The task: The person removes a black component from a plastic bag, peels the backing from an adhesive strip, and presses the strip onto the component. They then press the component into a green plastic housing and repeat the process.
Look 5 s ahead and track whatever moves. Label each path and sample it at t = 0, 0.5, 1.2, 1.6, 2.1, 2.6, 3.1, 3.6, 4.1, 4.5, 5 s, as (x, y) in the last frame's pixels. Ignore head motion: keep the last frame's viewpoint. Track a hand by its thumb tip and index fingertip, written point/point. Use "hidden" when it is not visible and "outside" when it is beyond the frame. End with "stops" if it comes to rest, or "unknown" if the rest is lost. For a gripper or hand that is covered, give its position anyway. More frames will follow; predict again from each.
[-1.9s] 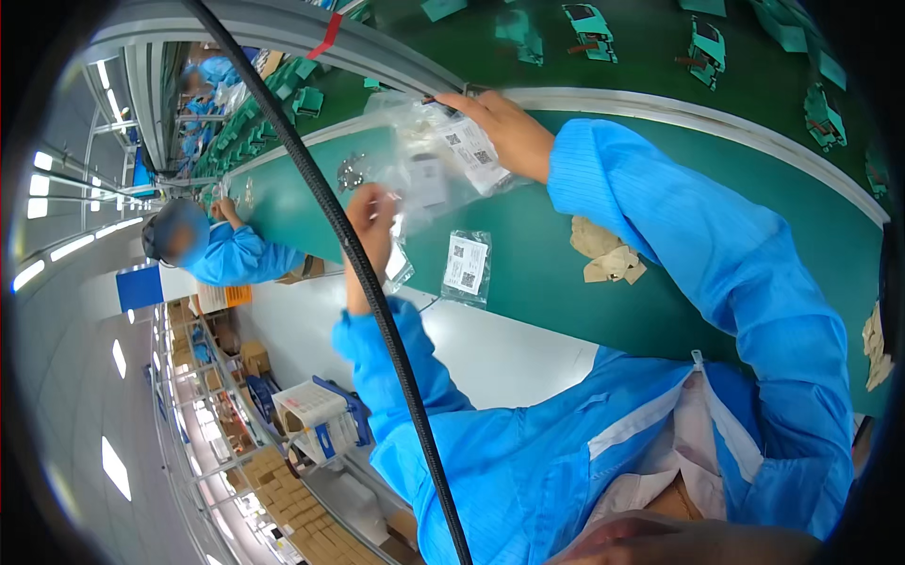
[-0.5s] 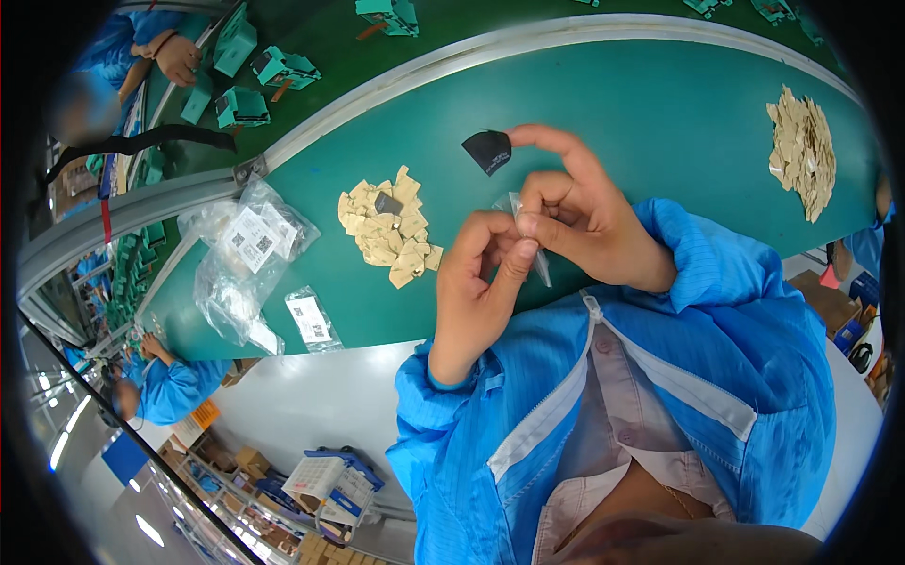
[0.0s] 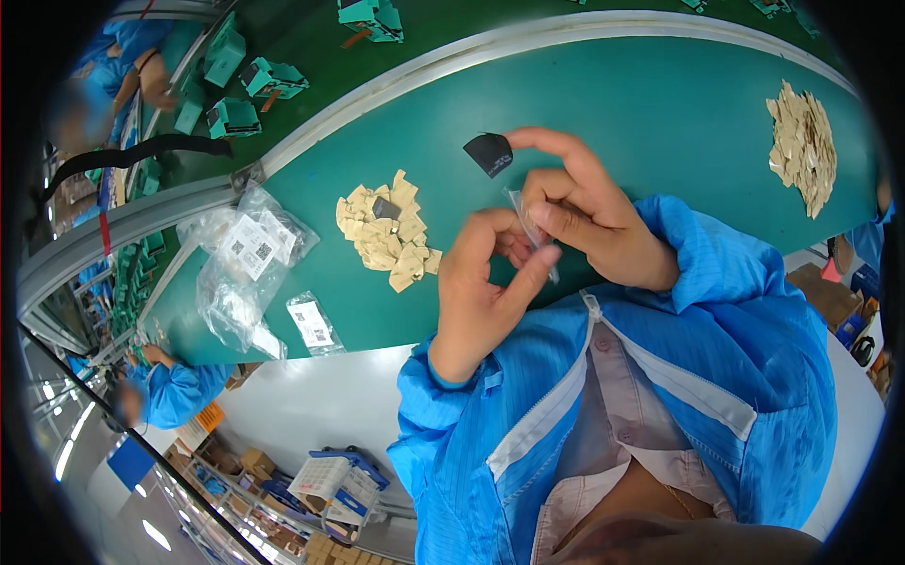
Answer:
black adhesive patch with orange strip: (488, 153) (485, 160) (475, 170) (490, 162) (527, 110) (436, 170) (384, 277) (427, 351) (352, 235) (358, 332) (366, 318)
small zip bag with white label: (533, 234) (516, 241) (512, 267) (510, 230) (512, 235) (490, 224) (414, 249) (421, 258) (407, 242) (378, 293) (407, 306)
bunch of tan-backed black patches: hidden hidden hidden hidden hidden hidden hidden (384, 258) (368, 286) stops
left hand: (538, 237)/(529, 228) (505, 251)/(504, 241) (504, 244)/(504, 255) (505, 271)/(517, 259) (476, 267)/(483, 223) (488, 254)/(471, 221) (399, 247)/(416, 214) (367, 221)/(407, 177) (378, 215)/(375, 195) (384, 310)/(367, 284) (393, 315)/(413, 273)
right hand: (534, 211)/(507, 137) (528, 229)/(508, 148) (519, 252)/(493, 155) (539, 251)/(506, 149) (550, 182)/(542, 110) (530, 186)/(472, 162) (461, 246)/(377, 270) (480, 313)/(430, 354) (430, 242)/(356, 239) (427, 315)/(366, 326) (426, 312)/(353, 318)

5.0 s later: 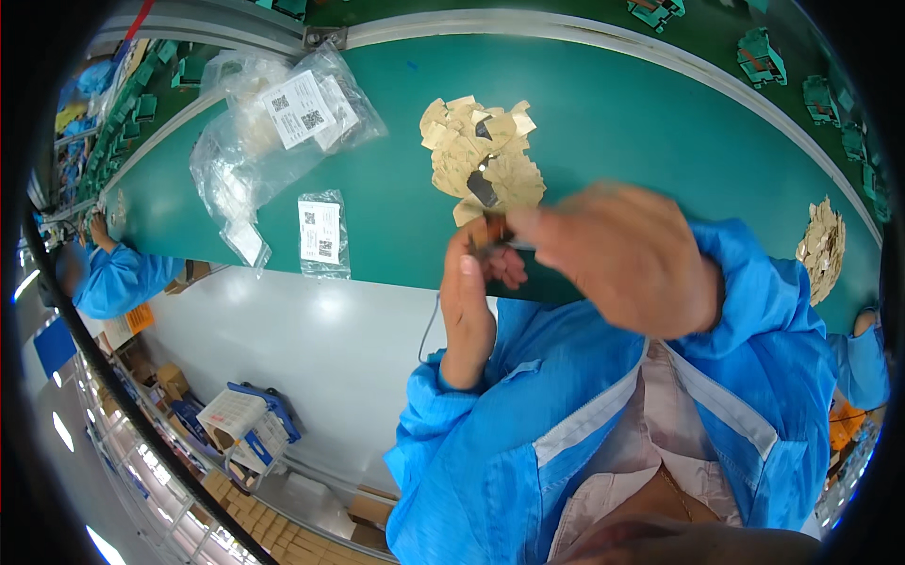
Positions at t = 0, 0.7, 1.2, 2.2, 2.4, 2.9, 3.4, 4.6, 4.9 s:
black adhesive patch with orange strip: (493, 229) (467, 70) (524, 51) (653, 256) (694, 179) (693, 113) (663, 128) (704, 113) (707, 112)
small zip bag with white label: (503, 240) (503, 159) (513, 134) (597, 218) (628, 216) (635, 211) (629, 209) (658, 176) (661, 182)
black patch with tan backing: hidden hidden hidden (607, 243) (653, 235) (663, 230) (648, 226) (678, 194) (685, 202)
small stack of tan-backed patches: hidden hidden hidden (620, 189) (647, 181) (662, 187) (642, 194) (695, 211) (702, 218)
left hand: (460, 248)/(482, 213) (499, 210)/(463, 173) (519, 170)/(476, 111) (465, 184)/(517, 168) (560, 244)/(575, 224) (606, 227)/(617, 201) (609, 212)/(601, 187) (502, 145)/(495, 128) (596, 204)/(603, 186)
right hand: (554, 250)/(511, 216) (557, 142)/(499, 76) (575, 130)/(539, 50) (668, 251)/(658, 239) (699, 233)/(710, 168) (691, 184)/(709, 114) (671, 187)/(676, 123) (703, 155)/(711, 111) (706, 159)/(717, 112)

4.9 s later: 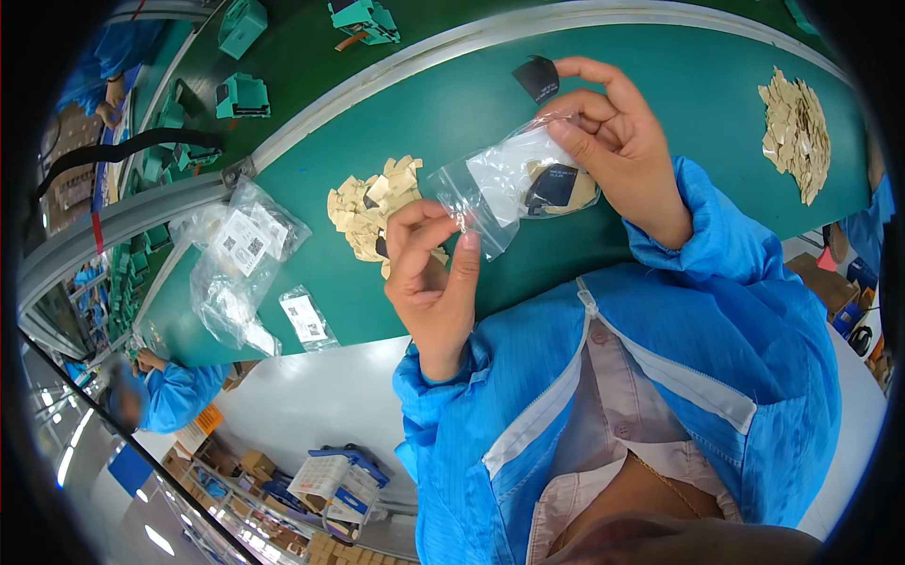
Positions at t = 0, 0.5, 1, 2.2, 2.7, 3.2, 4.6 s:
black adhesive patch with orange strip: (536, 78) (526, 121) (544, 81) (561, 116) (589, 91) (570, 56) (576, 69)
small zip bag with white label: (515, 184) (527, 205) (530, 185) (547, 197) (540, 186) (515, 152) (515, 155)
black patch with tan backing: (552, 188) (561, 214) (555, 189) (571, 195) (550, 192) (495, 184) (406, 184)
small stack of tan-backed patches: (580, 194) (581, 194) (582, 194) hidden (583, 182) (553, 144) (562, 156)
left hand: (465, 234)/(460, 218) (535, 239)/(528, 210) (531, 215)/(526, 188) (565, 227)/(564, 209) (549, 220)/(540, 206) (494, 211)/(484, 208) (447, 241)/(433, 223)
right hand: (557, 129)/(551, 68) (554, 167)/(545, 101) (566, 151)/(555, 77) (585, 171)/(575, 106) (599, 137)/(601, 77) (577, 119)/(577, 50) (598, 120)/(591, 56)

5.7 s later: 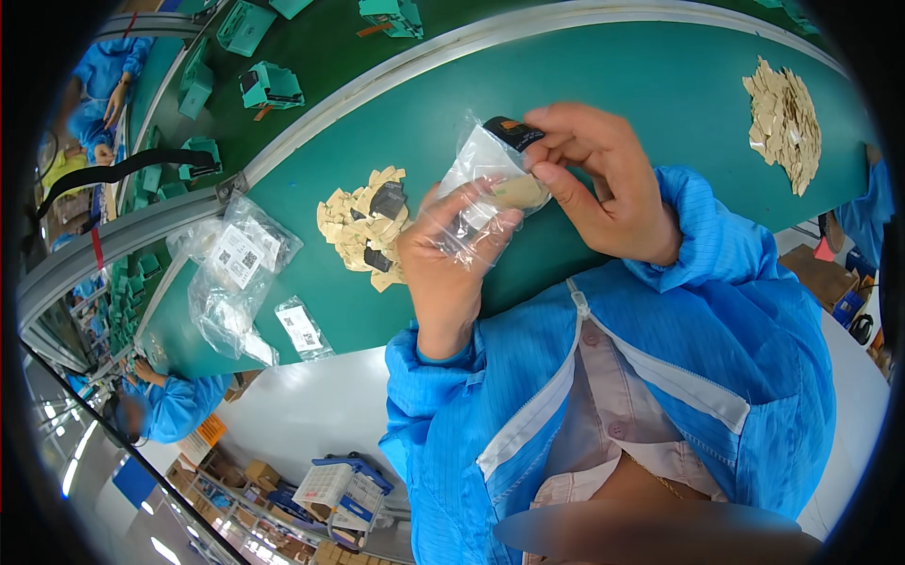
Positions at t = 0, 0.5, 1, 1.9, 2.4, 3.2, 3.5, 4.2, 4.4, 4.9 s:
black adhesive patch with orange strip: (513, 133) (535, 152) (593, 51) (593, 55) (593, 57) (524, 97) (529, 90) (367, 140) (270, 184) (225, 188)
small zip bag with white label: (486, 192) (488, 194) (531, 106) (529, 116) (528, 122) (301, 333) (283, 319) (267, 321) stops
large clear plastic bag with QR label: (233, 273) (233, 273) (233, 273) (233, 273) (233, 273) (233, 273) (233, 273) (249, 261) (261, 251) (277, 248)
small stack of tan-backed patches: (519, 191) (474, 203) (382, 202) (394, 216) (397, 208) hidden hidden hidden hidden hidden
left hand: (517, 219)/(492, 188) (474, 222)/(463, 213) (380, 220)/(371, 212) (401, 224)/(400, 231) (402, 217)/(370, 215) (308, 342)/(287, 337) (304, 314)/(283, 309) (240, 281)/(237, 262) (271, 263)/(264, 248) (294, 241)/(263, 233)
right hand: (545, 171)/(526, 113) (556, 168)/(539, 129) (604, 98)/(610, 40) unknown

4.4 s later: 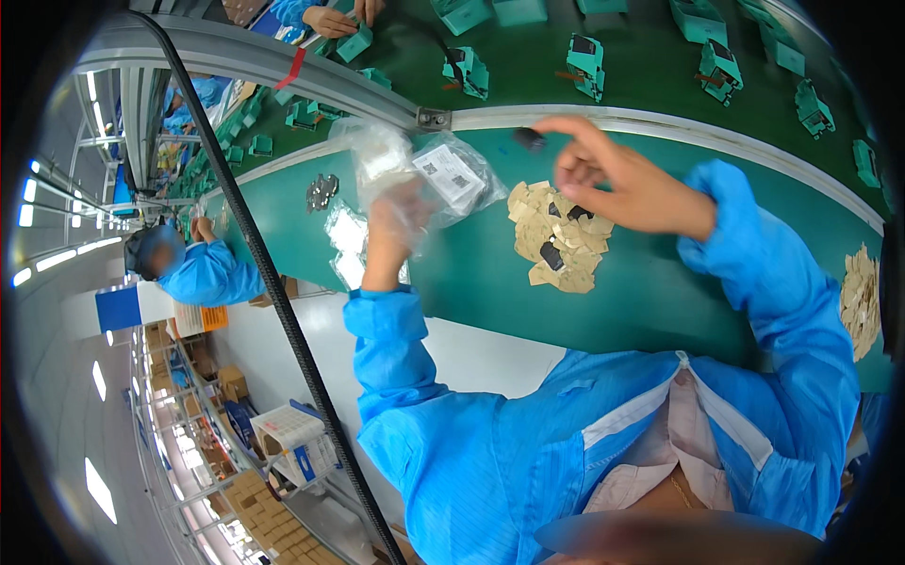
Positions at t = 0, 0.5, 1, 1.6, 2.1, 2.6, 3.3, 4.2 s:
black adhesive patch with orange strip: (529, 138) (432, 114) (399, 113) (363, 132) (396, 112) (586, 138) (642, 161) (718, 221)
large clear plastic bag with QR label: (424, 188) (441, 195) (400, 210) (386, 241) (332, 252) (357, 228) stops
small zip bag full of tan-backed patches: (470, 179) (451, 183) (376, 255) (328, 367) (331, 293) (363, 243) (624, 251) (732, 271)
left hand: (429, 204)/(426, 188) (453, 199)/(430, 175) (396, 246)/(380, 234) (320, 355)/(313, 335) (323, 297)/(320, 287) (346, 237)/(350, 232) (598, 258)/(556, 201) (706, 302)/(700, 297)
right hand: (571, 188)/(541, 125) (476, 158)/(436, 111) (461, 154)/(409, 108) (430, 164)/(375, 120) (476, 178)/(411, 104) (638, 222)/(603, 130) (654, 264)/(654, 162) (714, 290)/(726, 223)

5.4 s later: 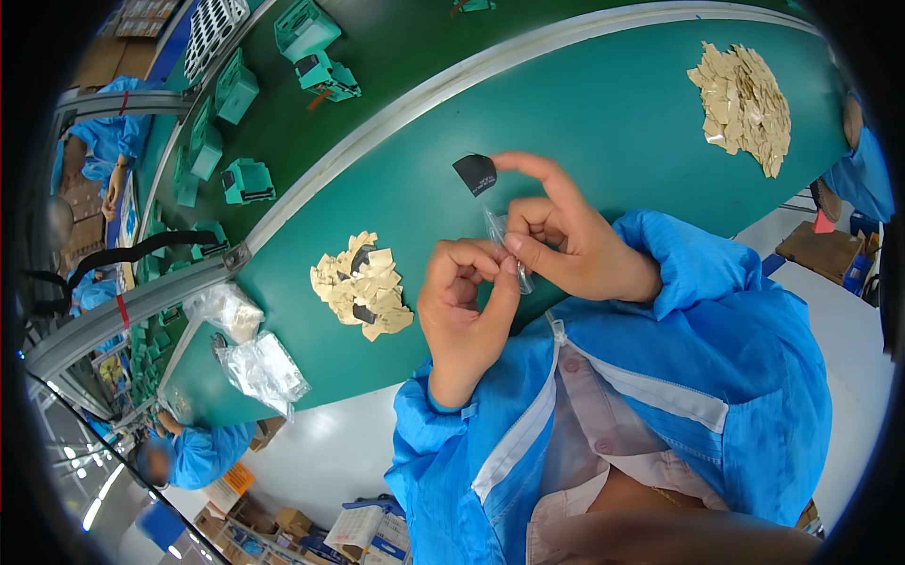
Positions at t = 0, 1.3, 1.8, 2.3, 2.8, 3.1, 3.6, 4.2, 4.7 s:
black adhesive patch with orange strip: (475, 174) (482, 136) (413, 130) (391, 138) (283, 276) (267, 332) (259, 360) (257, 285) (306, 232)
small zip bag full of tan-backed patches: (506, 247) (474, 256) (434, 255) (424, 248) (381, 298) (362, 327) (336, 337) (330, 314) (351, 298)
left hand: (513, 265)/(495, 261) (454, 304)/(456, 282) (425, 298)/(409, 282) (429, 283)/(404, 254) (393, 312)/(392, 256) (393, 323)/(391, 283) (365, 340)/(358, 308) (353, 333)/(344, 295) (381, 311)/(357, 300)
right hand: (509, 246)/(493, 160) (507, 186)/(497, 133) (457, 201)/(428, 126) (444, 207)/(410, 117) (357, 276)/(266, 257) (333, 315)/(253, 329) (310, 328)/(246, 361) (301, 298)/(253, 271) (335, 251)/(305, 214)

